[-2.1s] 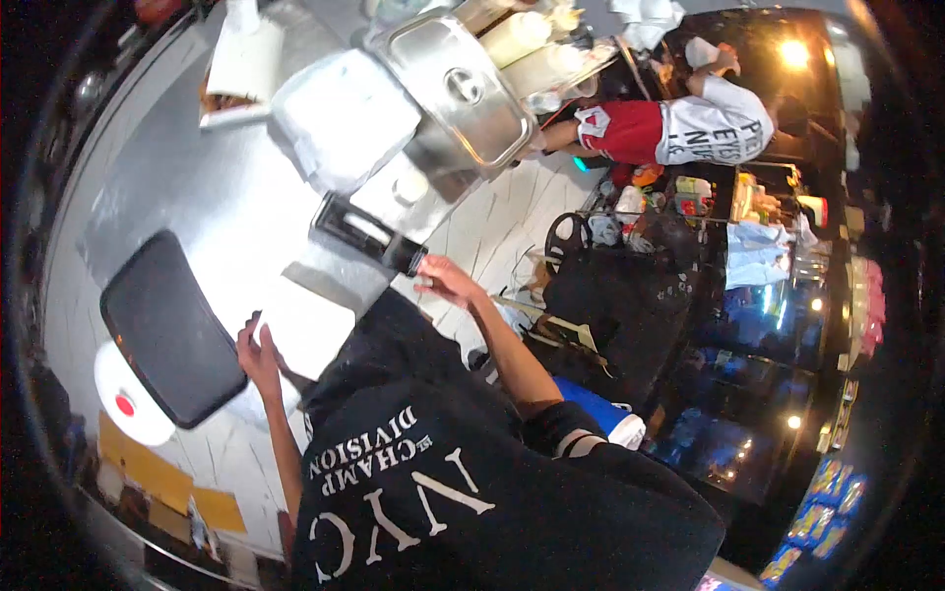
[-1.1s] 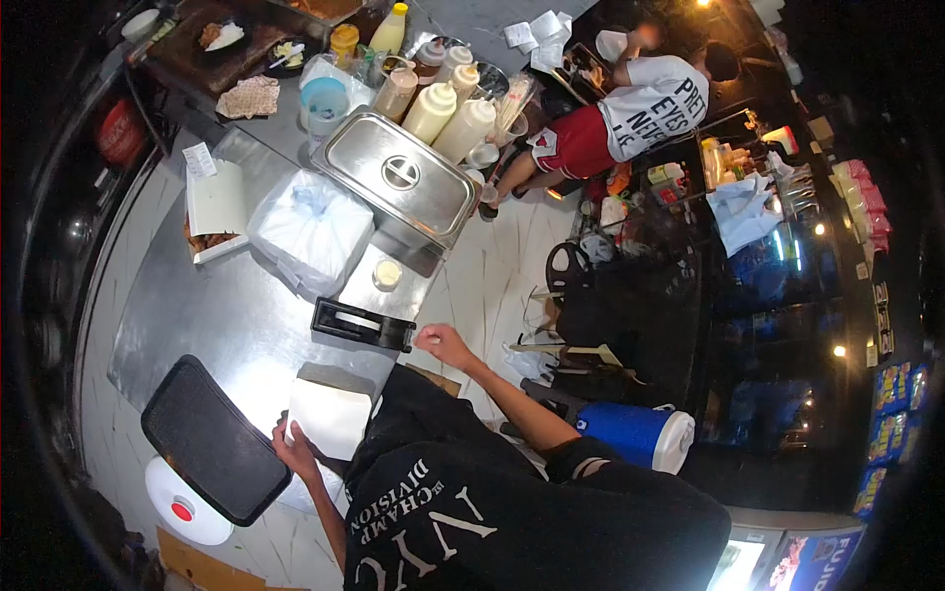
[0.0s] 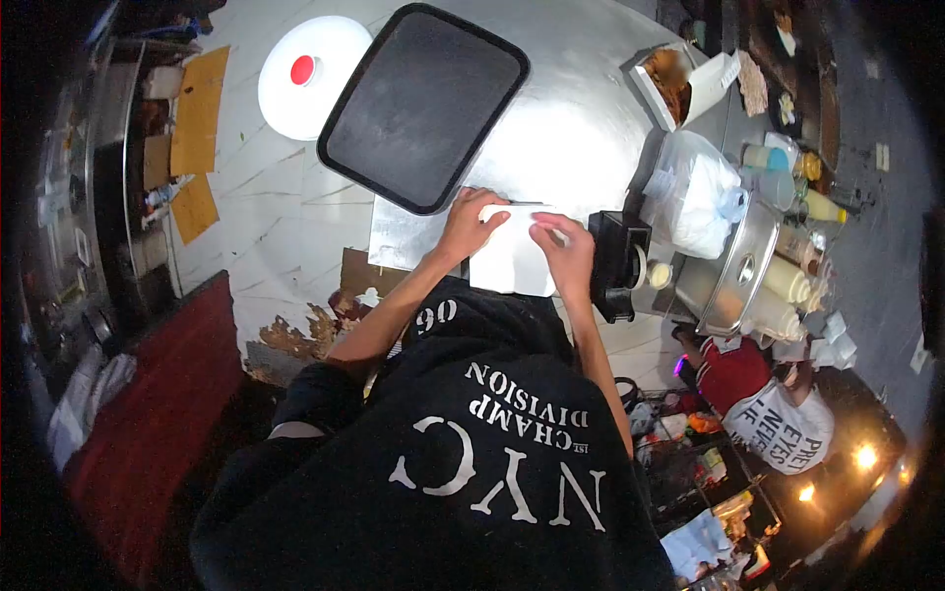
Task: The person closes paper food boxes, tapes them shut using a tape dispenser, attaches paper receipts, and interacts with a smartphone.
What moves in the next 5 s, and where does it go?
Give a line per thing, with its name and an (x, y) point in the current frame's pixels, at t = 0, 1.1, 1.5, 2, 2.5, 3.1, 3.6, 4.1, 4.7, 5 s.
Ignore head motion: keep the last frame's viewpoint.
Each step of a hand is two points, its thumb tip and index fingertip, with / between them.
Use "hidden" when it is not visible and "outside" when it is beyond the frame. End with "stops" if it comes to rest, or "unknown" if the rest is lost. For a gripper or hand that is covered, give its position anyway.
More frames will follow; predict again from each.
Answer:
closed white paper food box: (514, 251) (497, 251) (510, 255) (523, 259) (530, 247) (522, 250) (530, 281) (528, 262) (517, 271) (517, 269)
left hand: (506, 216)/(503, 206) (495, 211)/(498, 203) (502, 203)/(500, 196) (507, 205)/(514, 200) (528, 202)/(521, 193) (491, 235)/(484, 228) (535, 247)/(534, 226) (520, 220)/(516, 217) (509, 234)/(508, 229) (515, 232)/(511, 230)
right hand: (535, 231)/(539, 214) (521, 208)/(536, 190) (512, 209)/(521, 199) (523, 211)/(529, 198) (583, 241)/(594, 217) (531, 215)/(530, 201) (562, 273)/(564, 253) (577, 250)/(578, 241) (548, 240)/(547, 230) (541, 236)/(540, 229)

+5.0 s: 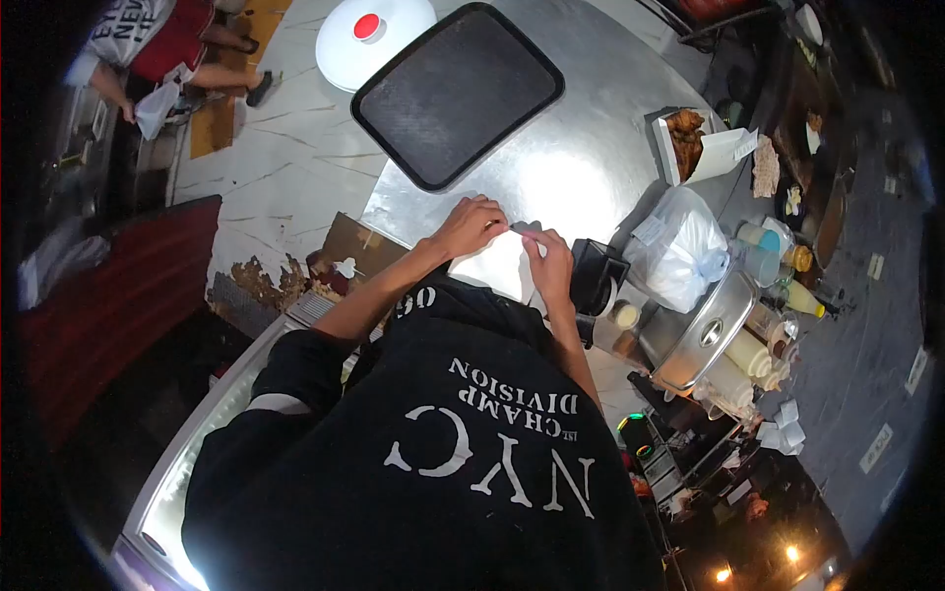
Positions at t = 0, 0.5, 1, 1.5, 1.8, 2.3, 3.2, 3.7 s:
right hand: (527, 241)/(528, 235) (546, 266)/(555, 252) (604, 323)/(599, 319) (580, 352)/(571, 356) (577, 343)/(567, 348) (566, 340)/(559, 335) (528, 235)/(533, 230) (517, 236)/(527, 230)

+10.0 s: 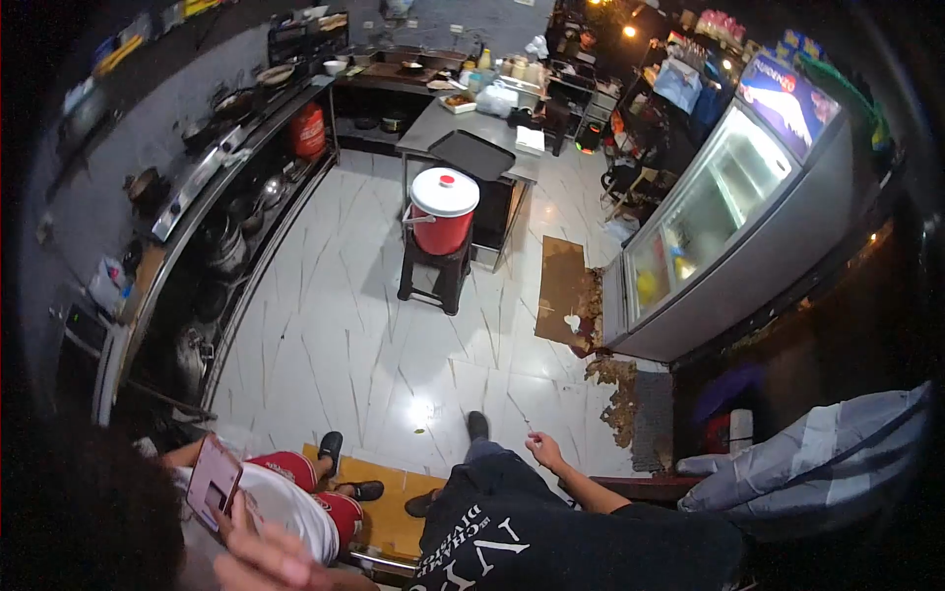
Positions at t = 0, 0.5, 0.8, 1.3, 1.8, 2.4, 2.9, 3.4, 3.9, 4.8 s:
left hand: outside/(285, 584) (475, 371)/(470, 383) (497, 402)/(494, 409) (560, 231)/(553, 236) (581, 182)/(576, 186) (544, 145)/(521, 126) (544, 146)/(527, 134) (566, 112)/(565, 113) (570, 98)/(570, 98) (626, 122)/(627, 123)
right hand: (523, 443)/(528, 435) (589, 366)/(590, 370) (595, 335)/(595, 339) (640, 303)/(641, 305) (636, 242)/(636, 244) (631, 196)/(633, 199) (618, 169)/(617, 173) (608, 121)/(609, 122) (612, 107)/(613, 109) (603, 117)/(602, 118)

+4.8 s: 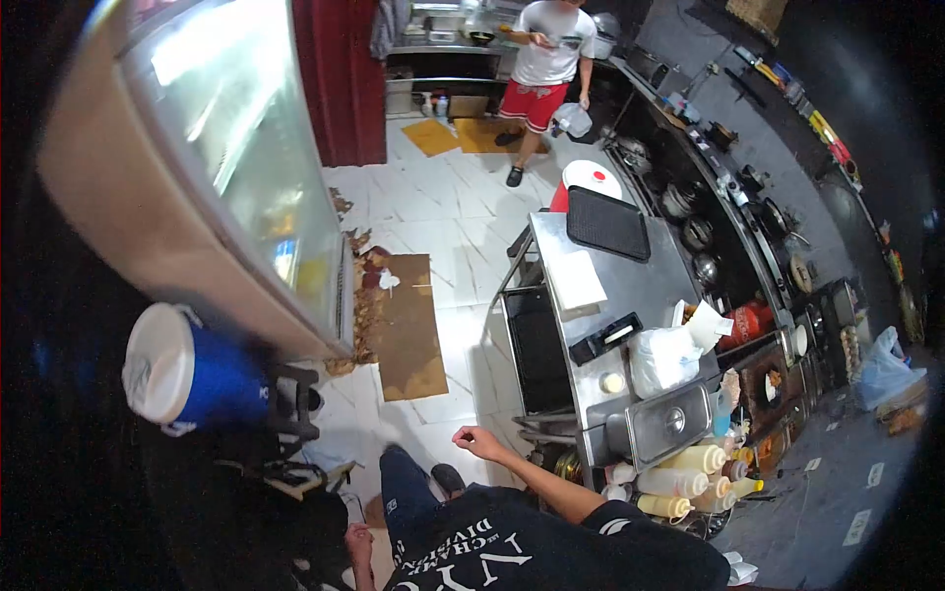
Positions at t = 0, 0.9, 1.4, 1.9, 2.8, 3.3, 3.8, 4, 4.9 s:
left hand: (366, 530)/(365, 526) (367, 176)/(371, 171) (409, 143)/(412, 143) (435, 115)/(436, 117) (429, 123)/(431, 127) (426, 121)/(430, 125) (426, 122)/(430, 125) (430, 127)/(432, 130) (482, 164)/(483, 166)
right hand: (455, 442)/(454, 441) (456, 303)/(455, 310) (476, 171)/(477, 173) (405, 193)/(405, 197) (401, 187)/(401, 190) (407, 182)/(407, 184) (407, 184)/(407, 187) (407, 189)/(408, 192) (376, 212)/(373, 215)

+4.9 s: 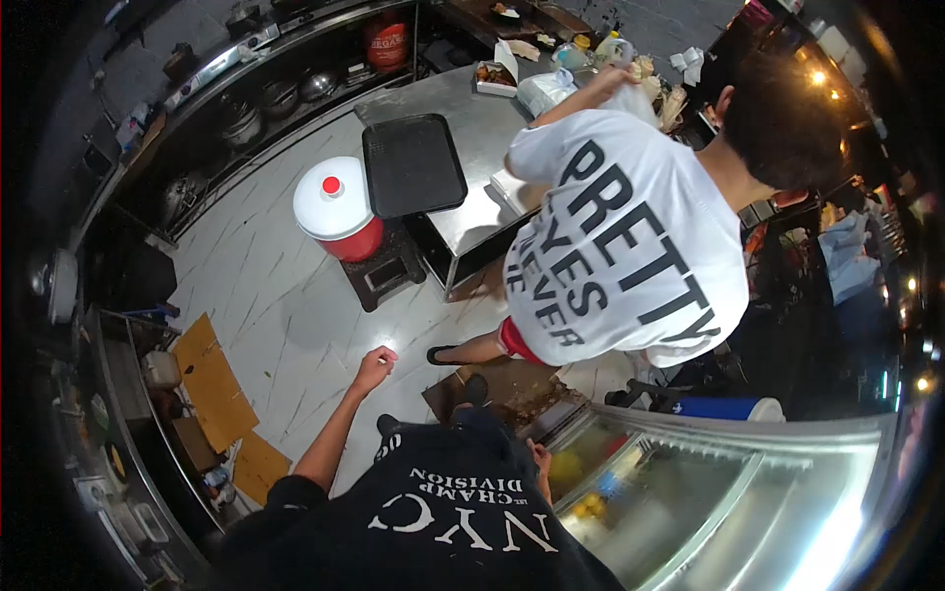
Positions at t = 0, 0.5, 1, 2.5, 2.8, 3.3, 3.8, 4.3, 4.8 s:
closed white paper food box: (515, 189) (515, 189) (338, 249) (289, 287) (291, 290) (293, 289) (303, 292) stops
paper box of fried chicken with receipt: (498, 72) (498, 72) (498, 72) (498, 72) (498, 72) (498, 72) (264, 155) (284, 142) (289, 152)
left hand: (390, 362)/(393, 359) (371, 319)/(374, 317) (291, 253)/(287, 262) (257, 267)/(257, 268) (255, 268)/(257, 266) (248, 281)/(240, 274) (273, 172)/(273, 174) (292, 167)/(292, 167) (281, 175)/(282, 177)
right hand: (527, 443)/(523, 447) (463, 360)/(463, 364) (323, 223)/(329, 223) (318, 259)/(323, 261) (319, 256)/(324, 253) (307, 270)/(326, 251) (253, 214)/(254, 206) (280, 244)/(282, 236) (293, 238)/(297, 230)

